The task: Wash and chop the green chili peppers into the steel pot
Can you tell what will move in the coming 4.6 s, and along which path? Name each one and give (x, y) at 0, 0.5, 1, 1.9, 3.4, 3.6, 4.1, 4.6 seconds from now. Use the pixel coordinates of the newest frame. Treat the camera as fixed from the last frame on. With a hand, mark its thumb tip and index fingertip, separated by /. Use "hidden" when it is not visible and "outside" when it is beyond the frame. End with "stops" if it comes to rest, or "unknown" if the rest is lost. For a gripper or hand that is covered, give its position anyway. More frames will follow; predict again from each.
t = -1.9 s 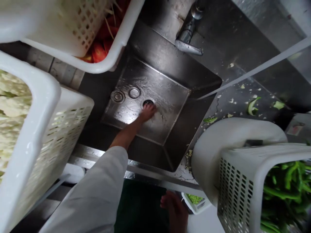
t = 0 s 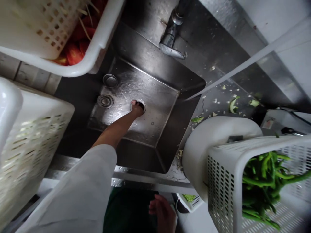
round metal drain strainer: (110, 80) (110, 80) (110, 80) (110, 80) (126, 86) (132, 93) (140, 107) (139, 107)
round metal drain stopper: (105, 102) (105, 102) (105, 102) (131, 106) (110, 99) (110, 99) (110, 99) (119, 103)
left hand: (145, 112)/(143, 113) (142, 110)/(142, 110) (136, 113)/(139, 112) (139, 113)/(140, 105) (131, 93)/(130, 91) (134, 100)/(135, 99) (143, 115)/(141, 112) (128, 107)/(124, 97)

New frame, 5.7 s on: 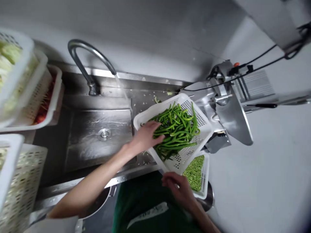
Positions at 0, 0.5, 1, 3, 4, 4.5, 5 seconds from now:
handful of green chili peppers: hidden (148, 128) (142, 126) (104, 140) stops
large handful of green chili peppers: hidden hidden (192, 120) hidden hidden hidden (102, 130)
left hand: (159, 140)/(160, 123) (174, 142)/(176, 123) (177, 130)/(183, 113) unknown
right hand: (166, 181)/(161, 179) (190, 168)/(184, 167) (188, 163)/(184, 162) (196, 166)/(192, 163) (189, 161)/(184, 159) (185, 160)/(180, 158) (184, 159)/(179, 158)

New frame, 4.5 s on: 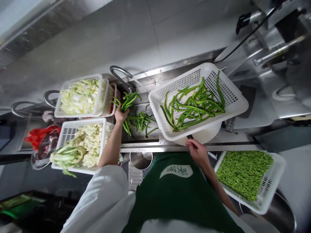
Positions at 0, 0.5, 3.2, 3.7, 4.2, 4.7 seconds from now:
white plastic basket of whole green chilies: (197, 102) (197, 102) outside outside outside outside
small bunch of long green chili peppers: hidden hidden outside (73, 230) (59, 221) outside
right hand: (189, 143)/(186, 142) (187, 142)/(183, 141) outside (75, 232)/(76, 222) (58, 221)/(62, 215) outside

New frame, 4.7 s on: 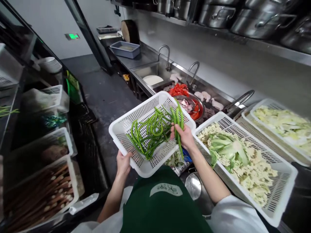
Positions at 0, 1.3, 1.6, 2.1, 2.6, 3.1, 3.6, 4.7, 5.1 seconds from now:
white plastic basket of whole green chilies: (152, 133) (114, 81) (114, 81) (116, 82) (118, 82) (120, 83) (118, 67) (123, 54) (128, 51)
small bunch of long green chili peppers: (178, 127) (144, 95) (141, 88) (170, 112) (174, 140) (148, 101) (126, 81) (141, 60) (138, 59)
left hand: (133, 154)/(128, 146) (106, 98)/(105, 94) (106, 98)/(105, 95) unknown
right hand: (175, 127)/(173, 127) (140, 91)/(141, 92) (142, 90)/(144, 90) (163, 112)/(166, 117) (170, 141)/(170, 145) (146, 102)/(147, 103) (126, 80)/(126, 80) (140, 58)/(141, 61) (137, 57)/(139, 61)

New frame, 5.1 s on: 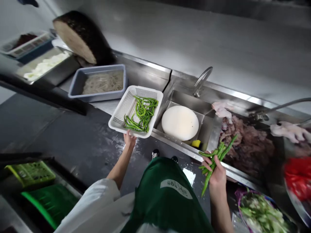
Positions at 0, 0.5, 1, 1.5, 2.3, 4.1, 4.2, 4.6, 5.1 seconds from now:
white plastic basket of whole green chilies: (137, 111) (166, 129) hidden hidden hidden hidden hidden hidden hidden
small bunch of long green chili peppers: (216, 159) outside outside outside outside hidden hidden hidden hidden
left hand: (130, 131)/(128, 131) (203, 182)/(204, 181) outside outside unknown
right hand: (216, 158)/(215, 157) (256, 226)/(248, 218) outside outside outside outside outside outside outside

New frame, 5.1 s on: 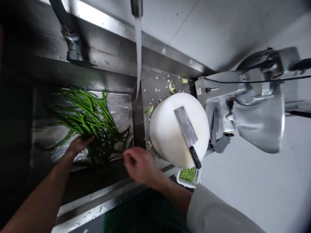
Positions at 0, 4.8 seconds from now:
right hand: (127, 155)/(122, 153) (184, 105)/(193, 112)

